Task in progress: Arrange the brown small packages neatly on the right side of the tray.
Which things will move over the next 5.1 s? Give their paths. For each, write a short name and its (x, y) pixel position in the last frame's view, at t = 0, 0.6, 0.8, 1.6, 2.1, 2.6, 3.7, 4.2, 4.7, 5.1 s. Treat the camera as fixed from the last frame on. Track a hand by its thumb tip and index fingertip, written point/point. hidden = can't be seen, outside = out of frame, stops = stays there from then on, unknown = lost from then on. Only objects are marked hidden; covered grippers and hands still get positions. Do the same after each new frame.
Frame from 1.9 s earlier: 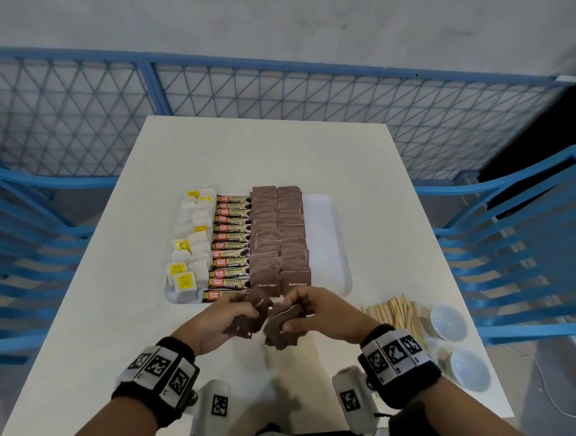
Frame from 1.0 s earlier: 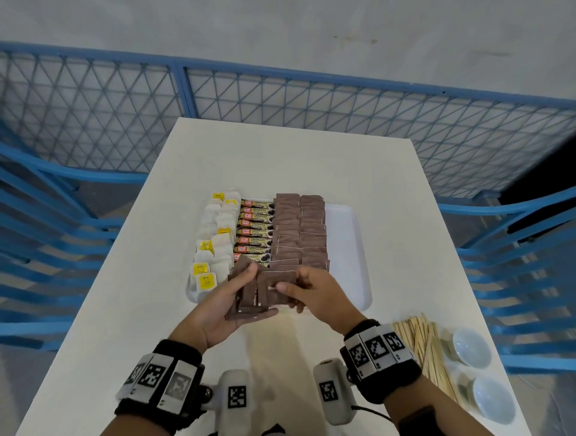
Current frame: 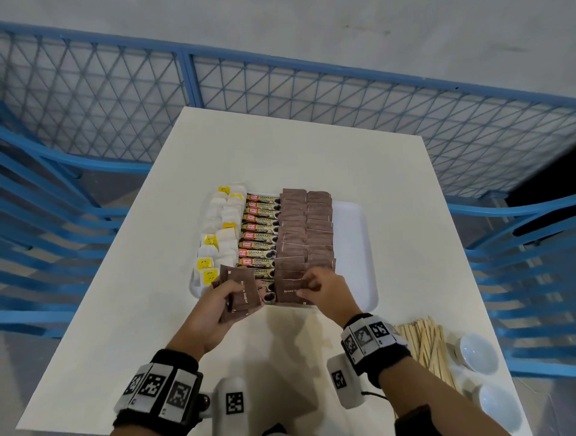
bunch of brown sugar packets: (240, 291) (256, 286) (261, 287) (249, 291) (265, 293) (254, 288) (265, 290) (260, 290) (242, 304) (254, 293)
left hand: (243, 286)/(254, 273) (263, 290)/(262, 272) (269, 293)/(267, 275) (257, 295)/(262, 279) (275, 301)/(273, 285) (268, 292)/(272, 286) (272, 302)/(275, 288) (272, 294)/(272, 285) (241, 303)/(253, 288) (259, 292)/(261, 278)
right hand: (300, 290)/(303, 283) (283, 273)/(289, 289) (276, 289)/(279, 288) (324, 291)/(320, 284) (295, 276)/(291, 269) (312, 289)/(304, 260) (283, 288)/(283, 271) (296, 293)/(296, 286) (296, 293)/(299, 286) (282, 282)/(281, 282)

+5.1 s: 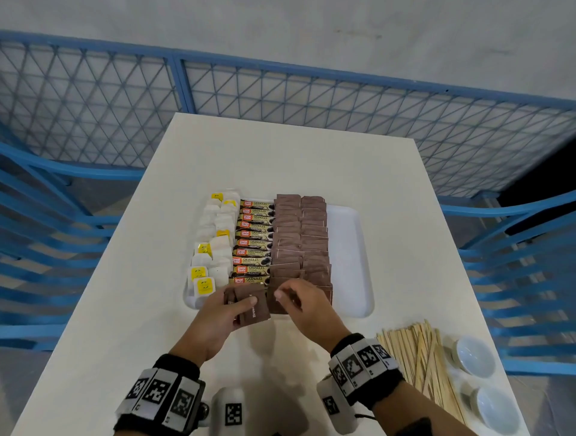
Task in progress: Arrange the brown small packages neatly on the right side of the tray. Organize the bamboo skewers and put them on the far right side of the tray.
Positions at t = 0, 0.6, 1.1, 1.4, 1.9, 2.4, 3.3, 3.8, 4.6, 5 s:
bunch of brown sugar packets: (249, 302) (275, 295) (281, 296) (295, 298) (300, 299) (302, 304) (304, 300) stops
bundle of bamboo skewers: (420, 364) (420, 364) (420, 364) (420, 364) (420, 364) (420, 364) (420, 364) (420, 364) (410, 363) (403, 362)
left hand: (254, 301)/(256, 287) (273, 297)/(279, 288) (264, 293)/(278, 288) (268, 296)/(273, 286) (284, 298)/(283, 287) (294, 307)/(293, 285) (283, 327)/(287, 301) (323, 315)/(325, 316) (399, 362)/(384, 345) (402, 352)/(395, 352)
right hand: (277, 290)/(277, 290) (288, 301)/(296, 295) (305, 290)/(306, 283) (325, 295)/(329, 288) (317, 305)/(320, 288) (310, 315)/(313, 290) (313, 310)/(316, 286) (362, 325)/(362, 320) (401, 367)/(421, 354) (397, 354)/(400, 355)

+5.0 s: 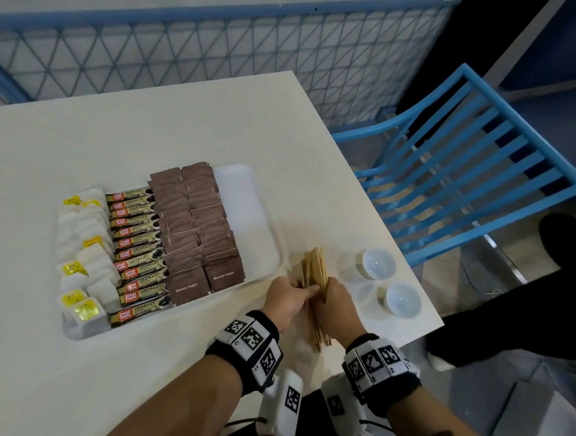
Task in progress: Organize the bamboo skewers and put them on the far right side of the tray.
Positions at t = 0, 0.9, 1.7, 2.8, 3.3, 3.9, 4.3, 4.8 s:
bundle of bamboo skewers: (317, 297) (311, 296) (304, 291) (277, 295) (251, 290) (210, 296) (183, 302) (156, 287)
left hand: (319, 287)/(314, 289) (306, 275)/(303, 276) (298, 268)/(297, 271) (284, 269)/(288, 279) (255, 265)/(260, 273) (222, 269)/(220, 281) (201, 266)/(199, 286) (186, 260)/(183, 267)
right hand: (317, 289)/(321, 289) (310, 283)/(304, 292) (306, 282)/(300, 284) (322, 270)/(325, 274) (299, 297)/(296, 287) (312, 324)/(303, 306) (266, 301)/(272, 305) (189, 280)/(187, 288)

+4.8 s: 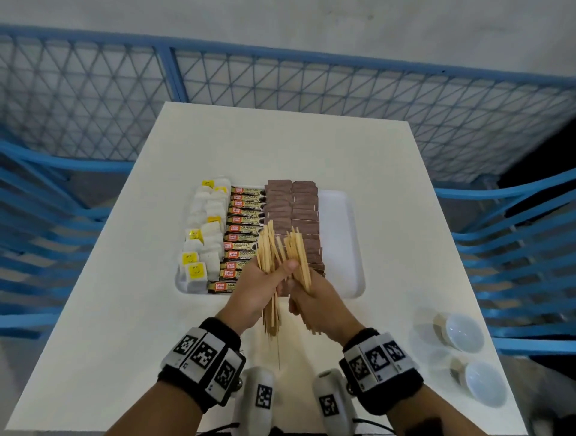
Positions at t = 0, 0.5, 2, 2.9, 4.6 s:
bundle of bamboo skewers: (279, 272) (264, 265) (260, 242) (264, 247) (278, 281)
left hand: (294, 259)/(292, 264) (287, 254)/(280, 248) (274, 223)/(272, 228) (280, 236)/(278, 234) (289, 311)/(290, 286)
right hand: (290, 276)/(286, 282) (270, 270)/(272, 267) (270, 253)/(246, 265) (276, 248)/(250, 251) (257, 283)/(252, 280)

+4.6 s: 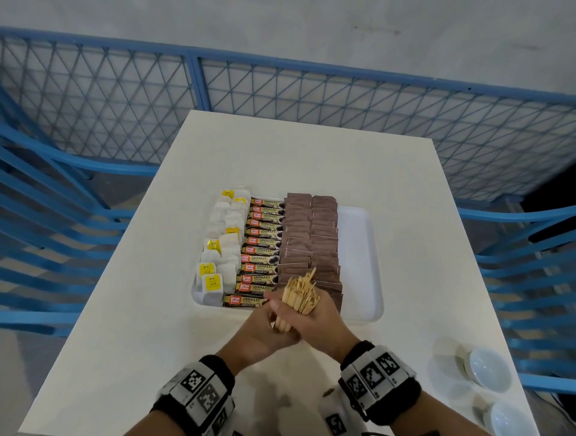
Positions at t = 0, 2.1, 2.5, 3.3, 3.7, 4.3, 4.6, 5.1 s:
bundle of bamboo skewers: (296, 301) hidden hidden (303, 272) (298, 258) (307, 278) (359, 276) (364, 266)
left hand: (306, 333)/(308, 306) (315, 317)/(310, 327) (304, 315)/(296, 326) (245, 294)/(256, 298) (281, 310)/(282, 297) (291, 292)/(299, 269) (346, 278)/(359, 267) (358, 263)/(368, 259)

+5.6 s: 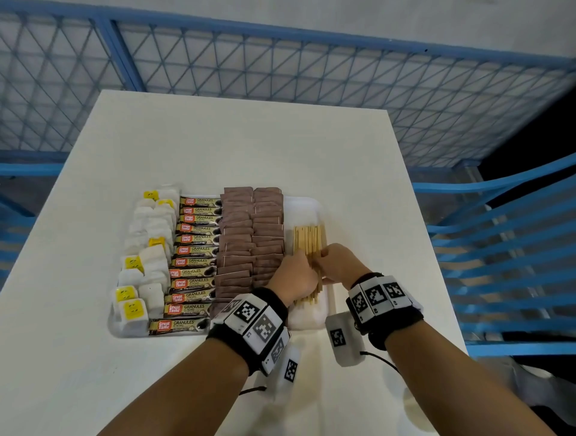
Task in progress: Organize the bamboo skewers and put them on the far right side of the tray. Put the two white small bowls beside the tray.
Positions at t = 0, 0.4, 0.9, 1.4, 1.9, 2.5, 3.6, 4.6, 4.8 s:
bundle of bamboo skewers: (310, 263) (306, 261) (308, 264) (308, 264) (295, 248) (270, 202) (261, 179) stops
white tray with packets: (225, 262) (225, 262) (225, 262) (230, 264) (219, 247) (196, 200) (188, 177) stops
left hand: (308, 267)/(309, 258) (307, 269)/(320, 276) (205, 275)/(206, 263) (146, 344)/(115, 313) (130, 317)/(118, 296) (107, 254)/(99, 246) (108, 235)/(83, 209) (404, 365)/(427, 334) (424, 376)/(451, 335)
right hand: (312, 258)/(309, 270) (327, 258)/(325, 264) (322, 280)/(336, 257) (307, 334)/(324, 278) (299, 310)/(313, 263) (274, 254)/(287, 216) (267, 229)/(283, 198) (431, 409)/(479, 407) (423, 419)/(463, 396)

